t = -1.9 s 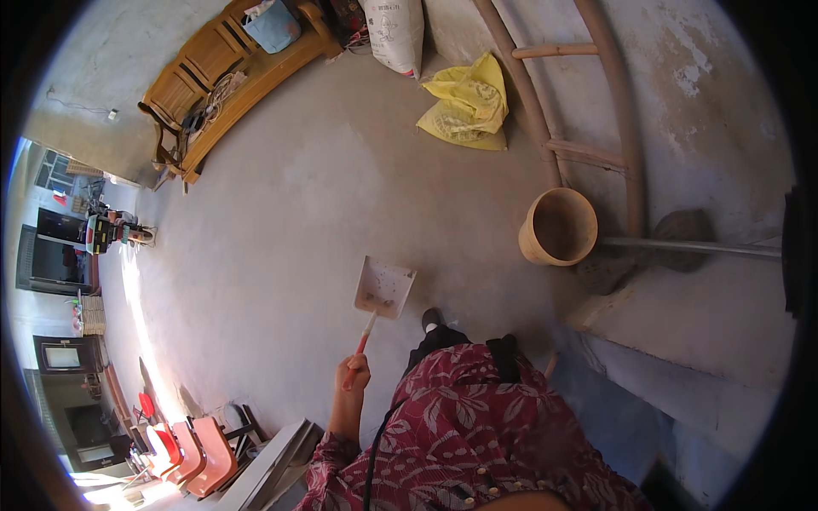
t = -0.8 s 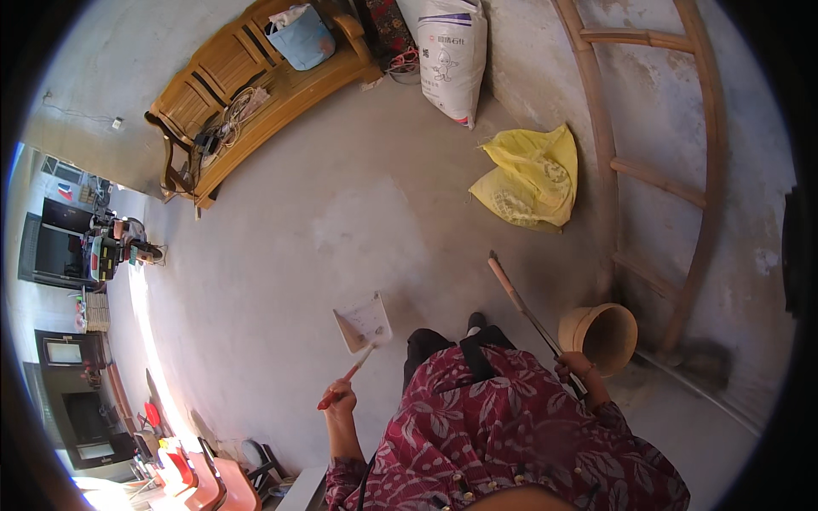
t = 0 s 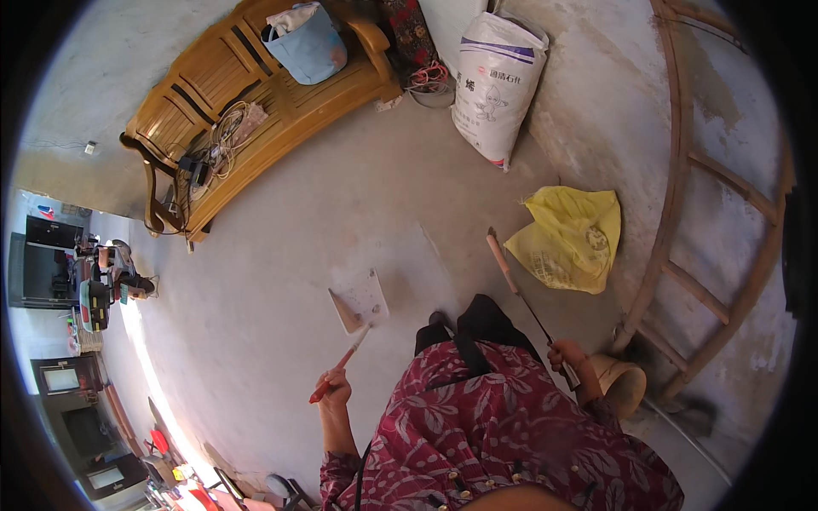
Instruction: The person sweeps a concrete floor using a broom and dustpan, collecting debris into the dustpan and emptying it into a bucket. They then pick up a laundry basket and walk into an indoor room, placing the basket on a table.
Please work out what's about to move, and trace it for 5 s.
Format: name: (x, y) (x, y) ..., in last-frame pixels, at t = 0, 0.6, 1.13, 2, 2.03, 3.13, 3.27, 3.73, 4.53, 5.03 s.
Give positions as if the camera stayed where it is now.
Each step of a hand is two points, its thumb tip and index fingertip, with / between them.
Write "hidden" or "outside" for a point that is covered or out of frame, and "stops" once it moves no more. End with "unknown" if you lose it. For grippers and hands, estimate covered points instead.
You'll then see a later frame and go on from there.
white dustpan with red handle: (360, 304) (335, 246) (317, 250) (315, 170) (316, 167) (319, 151) stops
broom with peach head and metal handle: (521, 296) (495, 225) (456, 175) (416, 132) (415, 129) (369, 110) (372, 112) (377, 93) stops
left hand: (328, 370)/(335, 368) (296, 288)/(309, 283) (271, 261)/(277, 257) (267, 149)/(280, 147) (269, 146)/(281, 144) (270, 121)/(278, 119) (267, 121)/(275, 119) (275, 137)/(278, 138) (267, 188)/(272, 188) (256, 207)/(259, 209)
right hand: (552, 347)/(559, 349) (525, 237)/(530, 238) (461, 166)/(466, 165) (399, 93)/(396, 96) (396, 91)/(394, 94) (343, 61)/(341, 56) (347, 58)/(346, 54) (365, 43)/(359, 44) (380, 118)/(377, 121) (372, 121)/(370, 126)

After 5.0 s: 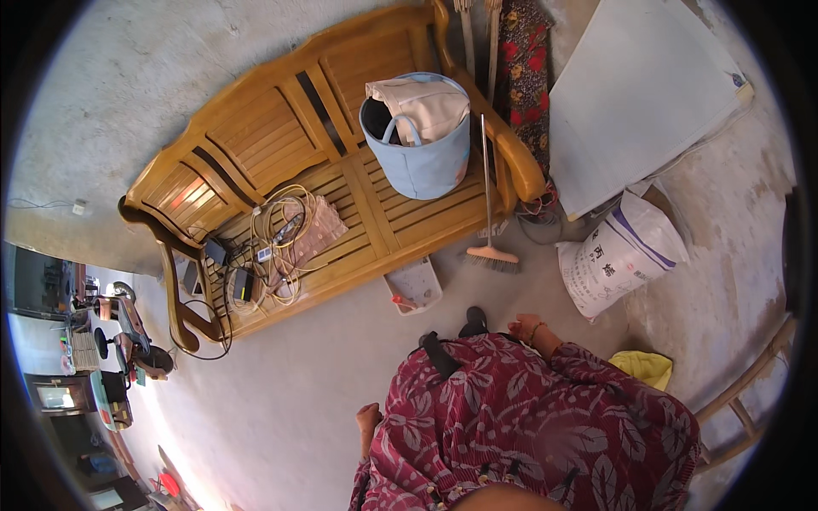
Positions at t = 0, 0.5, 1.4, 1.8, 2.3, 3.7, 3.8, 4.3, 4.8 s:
beige garment: (424, 107) (424, 107) (424, 107) (424, 107) (424, 107) (419, 116) (418, 117) (410, 115) (407, 111)
left hand: (375, 405)/(377, 404) (374, 399)/(374, 399) (391, 394)/(391, 393) (411, 367)/(411, 365) (409, 365)/(409, 367) (355, 316)/(356, 314) (336, 268)/(334, 260) (419, 129)/(420, 117) (328, 179)/(323, 181)
right hand: (518, 313)/(514, 318) (521, 346)/(521, 346) (429, 151)/(434, 143) (402, 166)/(410, 163) (449, 177)/(465, 174) (434, 103)/(433, 105) (434, 104)/(434, 107) (425, 94)/(427, 100) (419, 129)/(411, 113)

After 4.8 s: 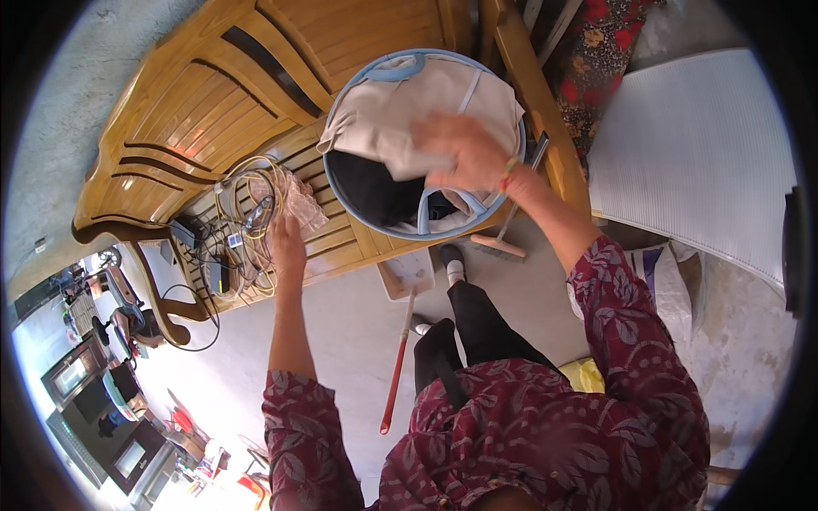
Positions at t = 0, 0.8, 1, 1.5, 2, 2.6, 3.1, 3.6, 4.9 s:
light blue laundry basket: (423, 144) (441, 162) (441, 169) (442, 165) (437, 166) (444, 161) (452, 183) (448, 218) (525, 457)
beige garment: (422, 118) (450, 149) (452, 157) (446, 156) (433, 166) (442, 165) (454, 184) (455, 223) (547, 458)
left hand: (293, 218)/(287, 212) (442, 204)/(405, 148) (445, 228)/(408, 159) (441, 227)/(404, 167) (468, 246)/(430, 207) (480, 264)/(460, 227) (477, 276)/(472, 270) (486, 296)/(488, 285) outside/(538, 508)
right hand: (439, 172)/(429, 134) (474, 255)/(471, 252) (480, 283)/(480, 282) (477, 266)/(472, 257) (429, 121)/(423, 75) (433, 123)/(436, 102) (444, 131)/(445, 117) (442, 176)/(457, 163) (590, 443)/(607, 447)

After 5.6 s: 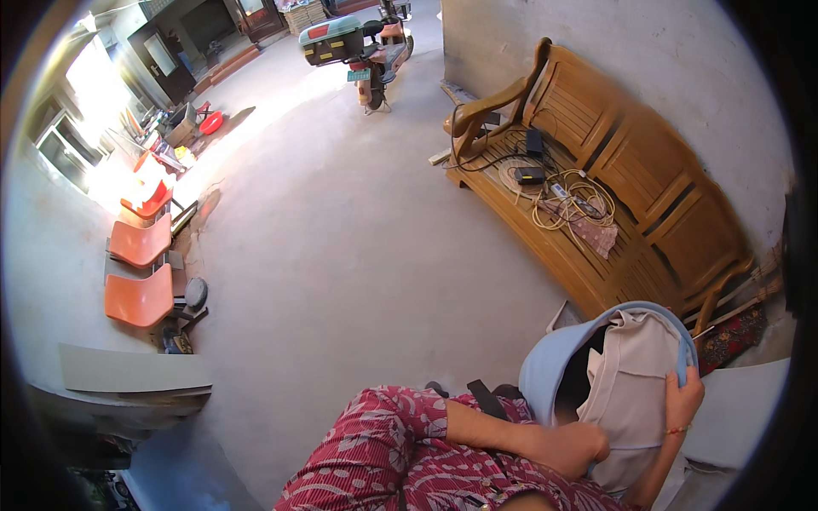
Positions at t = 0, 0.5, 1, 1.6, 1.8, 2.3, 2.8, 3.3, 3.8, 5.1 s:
light blue laundry basket: (608, 390) (463, 222) (334, 122) (266, 100) (255, 90) (236, 79) (240, 68) (250, 53) (251, 44) (289, 14)
beige garment: (633, 393) (481, 228) (352, 128) (281, 100) (269, 91) (246, 80) (247, 70) (256, 55) (256, 43) (291, 14)
left hand: (579, 465)/(587, 459) (440, 295)/(441, 288) (317, 160)/(318, 156) (244, 119)/(246, 118) (236, 108)/(238, 106) (219, 93)/(221, 91) (222, 81)/(223, 80) (233, 63)/(235, 62) (235, 49)/(237, 48) (277, 17)/(277, 17)
right hand: (673, 374)/(682, 377) (510, 196)/(529, 196) (362, 95)/(374, 91) (291, 76)/(297, 74) (277, 71)/(282, 69) (253, 65)/(256, 63) (255, 57)/(257, 56) (263, 44)/(265, 43) (262, 34)/(262, 34) (296, 9)/(295, 9)

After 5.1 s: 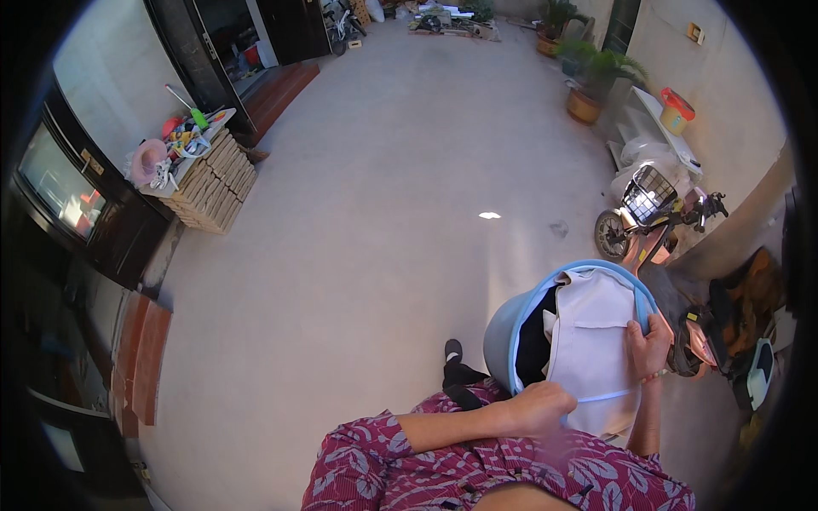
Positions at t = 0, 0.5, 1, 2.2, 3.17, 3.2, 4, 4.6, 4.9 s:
light blue laundry basket: (573, 347) (500, 197) (420, 123) (356, 59) (325, 44) (323, 44) (289, 39) (276, 44) (266, 43)
beige garment: (594, 347) (520, 192) (440, 112) (365, 50) (330, 37) (329, 37) (294, 33) (280, 39) (269, 38)
left hand: (553, 418)/(556, 414) (490, 234)/(493, 230) (403, 132)/(406, 130) (341, 58)/(342, 57) (314, 43)/(315, 42) (313, 43)/(315, 42) (282, 39)/(283, 39) (269, 44)/(270, 43) (261, 42)/(261, 42)
right hand: (633, 322)/(646, 332) (559, 182)/(573, 188) (475, 104)/(486, 107) (389, 46)/(393, 46) (346, 32)/(350, 32) (344, 32)/(348, 31) (305, 27)/(308, 26) (289, 33)/(292, 32) (278, 33)/(280, 32)

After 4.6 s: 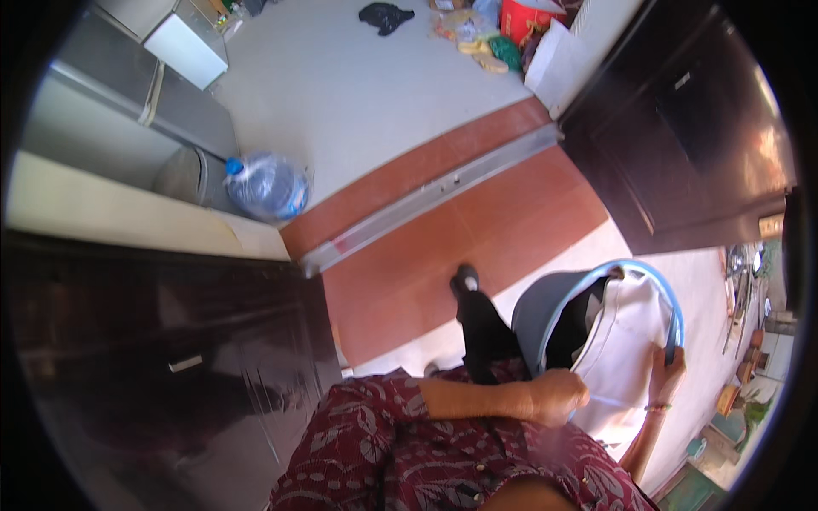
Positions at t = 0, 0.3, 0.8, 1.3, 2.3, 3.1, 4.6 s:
light blue laundry basket: (601, 345) (598, 265) (558, 157) (514, 40) outside outside outside
beige garment: (625, 355) (626, 269) (587, 157) (554, 31) outside outside outside
left hand: (563, 409)/(567, 407) (572, 341)/(574, 338) (544, 229)/(547, 225) (486, 71)/(488, 67) outside outside outside
right hand: (663, 347)/(668, 355) (665, 264)/(673, 270) (635, 155)/(648, 165) (622, 44)/(637, 54) outside outside outside

